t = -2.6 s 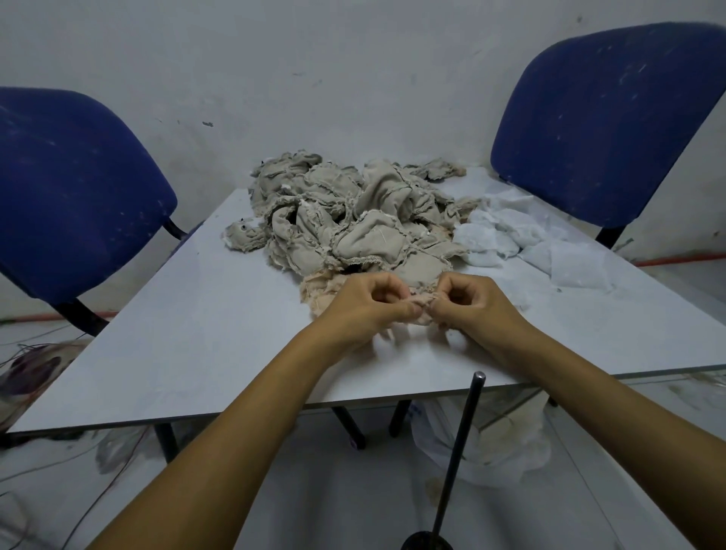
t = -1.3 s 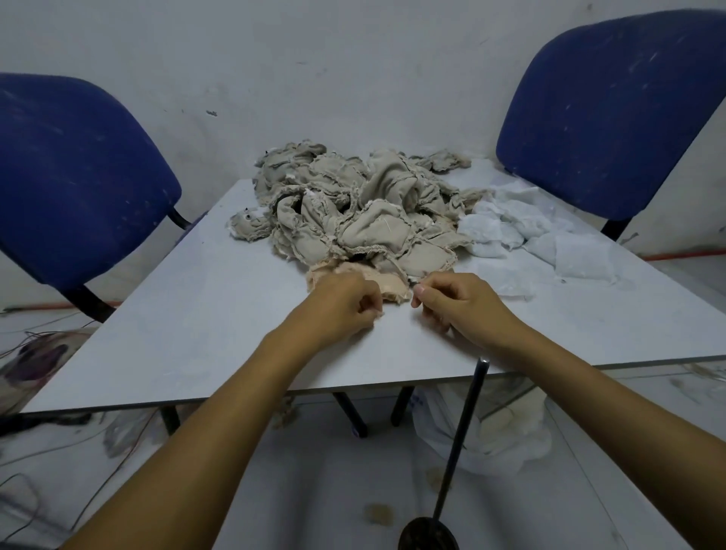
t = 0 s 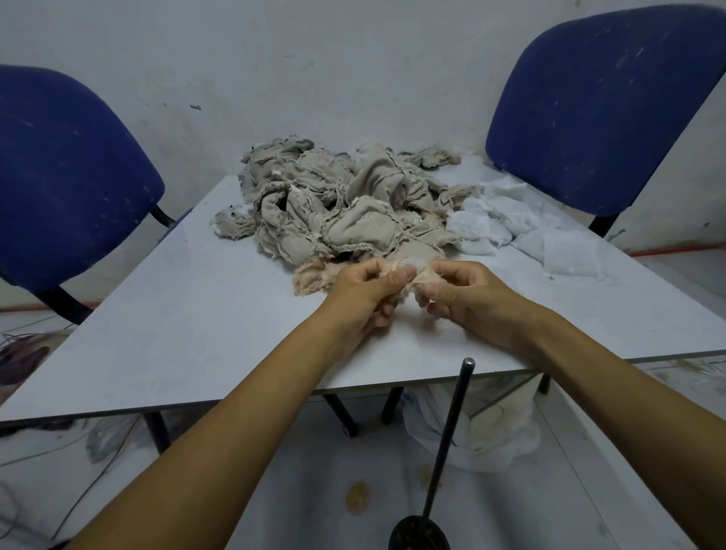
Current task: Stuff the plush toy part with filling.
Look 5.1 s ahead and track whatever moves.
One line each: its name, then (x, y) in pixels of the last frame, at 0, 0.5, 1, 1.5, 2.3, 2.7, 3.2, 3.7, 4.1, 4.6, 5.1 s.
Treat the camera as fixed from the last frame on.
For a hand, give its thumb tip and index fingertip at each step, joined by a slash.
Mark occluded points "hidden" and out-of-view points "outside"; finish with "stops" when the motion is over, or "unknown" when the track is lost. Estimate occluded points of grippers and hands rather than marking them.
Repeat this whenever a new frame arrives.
small peach plush piece: (415, 280) (414, 275) (410, 276) (395, 295) hidden hidden hidden hidden hidden hidden hidden
small peach plush piece: hidden hidden hidden hidden (384, 293) (394, 289) (405, 293) (419, 284) (410, 273) (473, 549) hidden
small peach plush piece: hidden hidden hidden hidden hidden hidden hidden hidden hidden (393, 304) (406, 289)
left hand: (416, 272)/(400, 283) (411, 280)/(396, 287) (387, 267)/(384, 279) (391, 273)/(387, 258) (395, 280)/(389, 280) (397, 305)/(398, 263) (412, 276)/(395, 287) (418, 283)/(407, 286) (389, 268)/(394, 277) (388, 298)/(396, 288) (390, 283)/(393, 285)
right hand: (420, 285)/(410, 286) (417, 273)/(433, 284) (409, 284)/(430, 286) (422, 299)/(423, 286) (395, 302)/(393, 278) (411, 279)/(413, 274) (405, 307)/(397, 286) (422, 275)/(435, 283) (420, 268)/(437, 270) (401, 300)/(402, 278) (394, 296)/(391, 282)

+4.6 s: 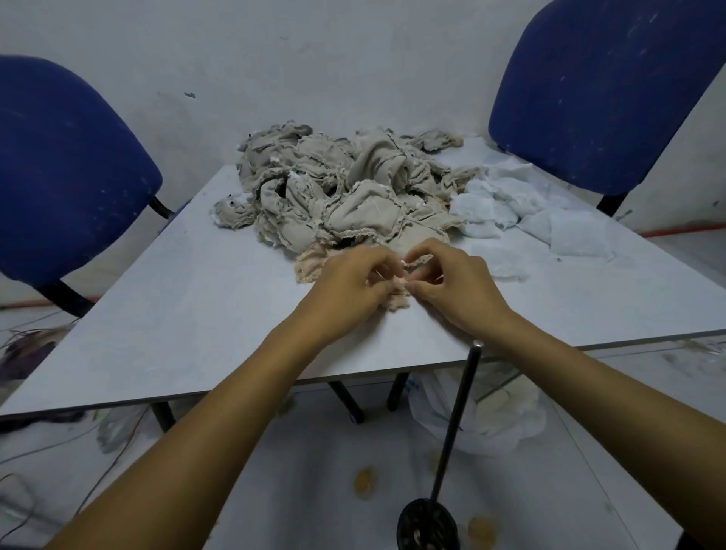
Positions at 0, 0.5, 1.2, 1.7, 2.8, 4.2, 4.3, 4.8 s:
small peach plush piece: (397, 289) (410, 273) (413, 265) (426, 253) (399, 250) hidden hidden hidden
small peach plush piece: hidden hidden (409, 302) (409, 302) (409, 302) (404, 274) stops
left hand: (391, 283)/(399, 273) (393, 268)/(397, 270) (405, 256)/(398, 256) (413, 252)/(404, 255) (379, 240)/(390, 238) (390, 281)/(399, 254) (392, 283)/(400, 266) (395, 271)/(386, 277)
right hand: (404, 285)/(405, 263) (398, 281)/(394, 267) (414, 255)/(417, 274) (425, 251)/(437, 260) (421, 272)/(416, 258) (399, 291)/(408, 267) (402, 286)/(415, 271) (411, 299)/(408, 290)

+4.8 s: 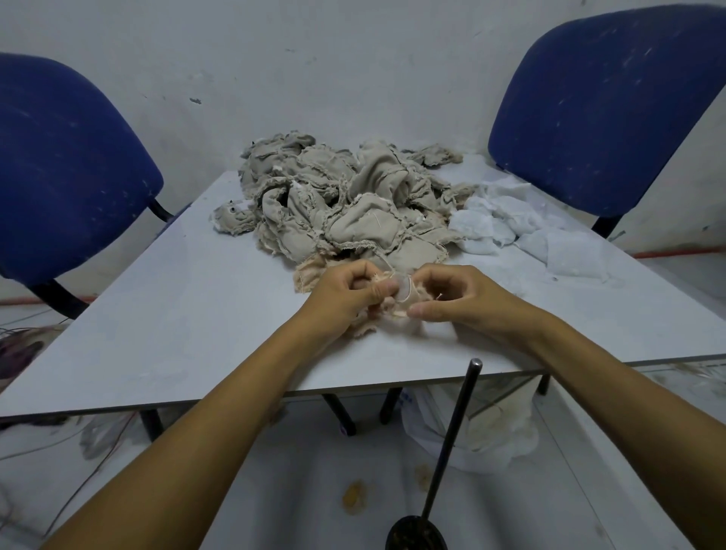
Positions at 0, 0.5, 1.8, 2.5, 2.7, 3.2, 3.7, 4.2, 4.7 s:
small peach plush piece: (405, 293) (414, 284) (514, 540) stops
small peach plush piece: (363, 325) (363, 325) (363, 325) (400, 302) (406, 291) (414, 279) (408, 285) (497, 526) hidden
small peach plush piece: hidden hidden hidden hidden hidden hidden hidden (351, 272) (401, 291)
small peach plush piece: (310, 273) (310, 273) (310, 273) (310, 273) (310, 273) (310, 273) (310, 273) (302, 268) (407, 313)
left hand: (395, 284)/(386, 290) (414, 300)/(396, 303) (362, 274)/(375, 268) (393, 292)/(389, 287) (416, 271)/(402, 280) (400, 277)/(390, 290) (396, 272)/(401, 268) (345, 284)/(348, 269) (386, 273)/(397, 278)
right hand: (410, 313)/(406, 304) (428, 278)/(435, 294) (423, 257)/(404, 272) (397, 308)/(399, 287) (408, 281)/(422, 299) (408, 293)/(423, 293) (416, 290)/(426, 285) (418, 274)/(414, 290) (396, 292)/(398, 268)

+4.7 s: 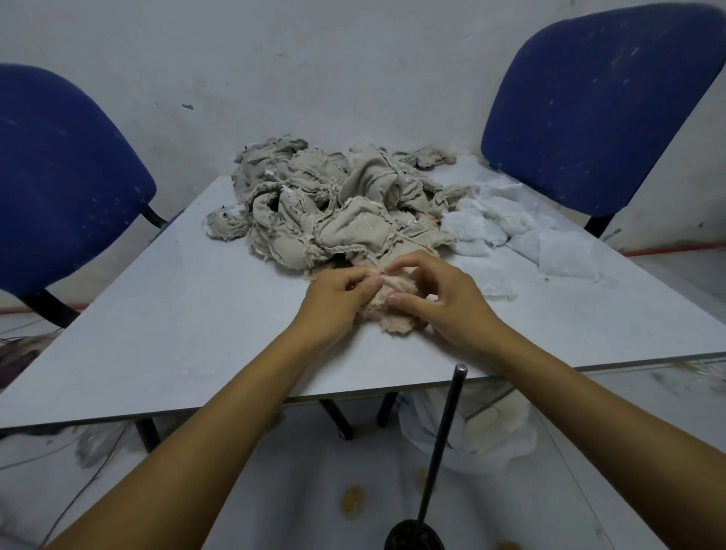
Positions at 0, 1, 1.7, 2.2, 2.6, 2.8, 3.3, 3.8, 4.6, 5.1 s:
small peach plush piece: (391, 295) (388, 296) (378, 310) (388, 266) (408, 288) (397, 292) (398, 267) (346, 251) hidden hidden
small peach plush piece: (396, 318) (394, 311) (404, 313) (369, 310) (419, 271) (399, 276) (411, 300) (391, 315) (381, 299) (414, 317)
left hand: (377, 278)/(388, 282) (371, 280)/(370, 263) (386, 295)/(388, 292) (386, 268)/(384, 266) (401, 282)/(397, 273) (393, 280)/(381, 270) (406, 274)/(403, 265) (353, 267)/(346, 247) (380, 279)/(378, 266) (396, 279)/(380, 282)
right hand: (386, 296)/(388, 272) (387, 302)/(379, 282) (398, 290)/(399, 294) (395, 304)/(391, 294) (416, 279)/(409, 283) (410, 283)/(412, 286) (406, 279)/(411, 250) (397, 290)/(395, 289) (387, 290)/(384, 270) (385, 285)/(379, 271)

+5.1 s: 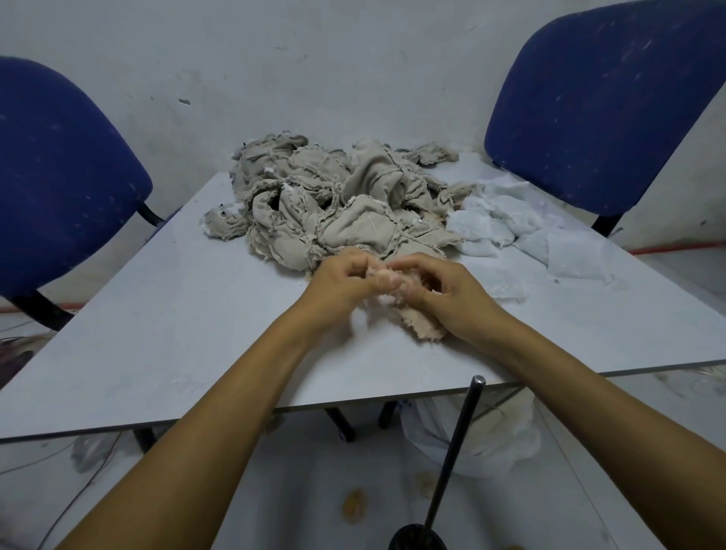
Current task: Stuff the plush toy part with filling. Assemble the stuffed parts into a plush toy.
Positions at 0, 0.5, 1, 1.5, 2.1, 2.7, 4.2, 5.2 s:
small peach plush piece: (421, 321) (399, 356) (399, 356) hidden hidden hidden hidden hidden
small peach plush piece: (386, 279) (414, 287) (400, 324) (398, 298) (417, 281) (419, 519) hidden hidden
grey plush toy body: (414, 245) (414, 245) (414, 245) (414, 245) (414, 245) (405, 256) (411, 303) (408, 335)
left hand: (402, 282)/(386, 284) (411, 273)/(400, 281) (374, 307)/(387, 314) (380, 289)/(384, 278) (408, 287)/(396, 283) (415, 273)/(421, 308) (395, 292)/(406, 283) (372, 288)/(380, 285)
right hand: (391, 287)/(384, 272) (413, 277)/(429, 282) (397, 318)/(395, 306) (403, 320)/(402, 302) (424, 280)/(436, 278) (421, 282)/(417, 246) (428, 285)/(419, 274) (410, 302)/(394, 288)

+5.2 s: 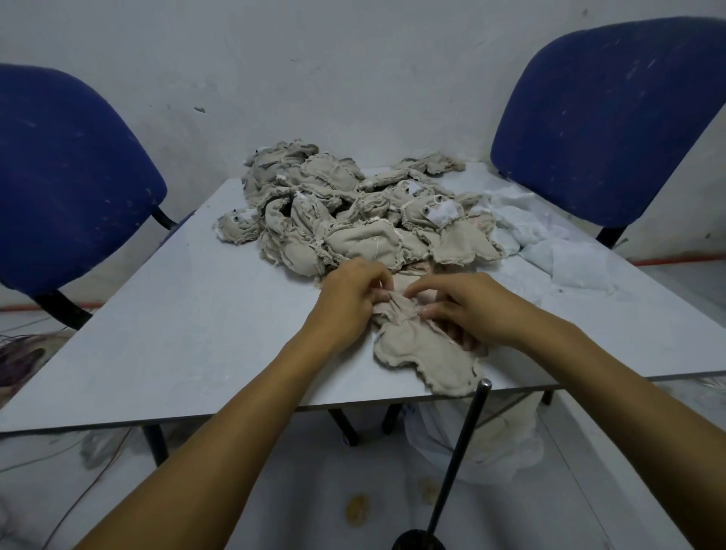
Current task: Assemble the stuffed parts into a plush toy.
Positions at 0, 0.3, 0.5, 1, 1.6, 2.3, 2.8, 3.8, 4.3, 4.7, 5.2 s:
grey plush toy body: (417, 340) (419, 334) (427, 323) (436, 329) (484, 353) (481, 416) (493, 372) (486, 294) (441, 301) (456, 297) (440, 309)
left hand: (381, 294)/(389, 291) (396, 291)/(405, 291) (425, 317)/(420, 288) (431, 352)/(418, 334) (464, 344)/(445, 370) (458, 455)/(441, 447) (450, 411)/(445, 413) (486, 320)/(481, 310) (416, 285)/(409, 288) (447, 273)/(455, 280) (425, 291)/(415, 300)
right hand: (417, 309)/(403, 295) (417, 322)/(422, 306) (419, 291)/(429, 291) (447, 323)/(449, 330) (497, 393)/(509, 377) (491, 442)/(520, 451) (487, 416)/(491, 397) (492, 288)/(515, 301) (438, 306)/(440, 321) (468, 306)/(476, 307) (452, 324)/(460, 338)

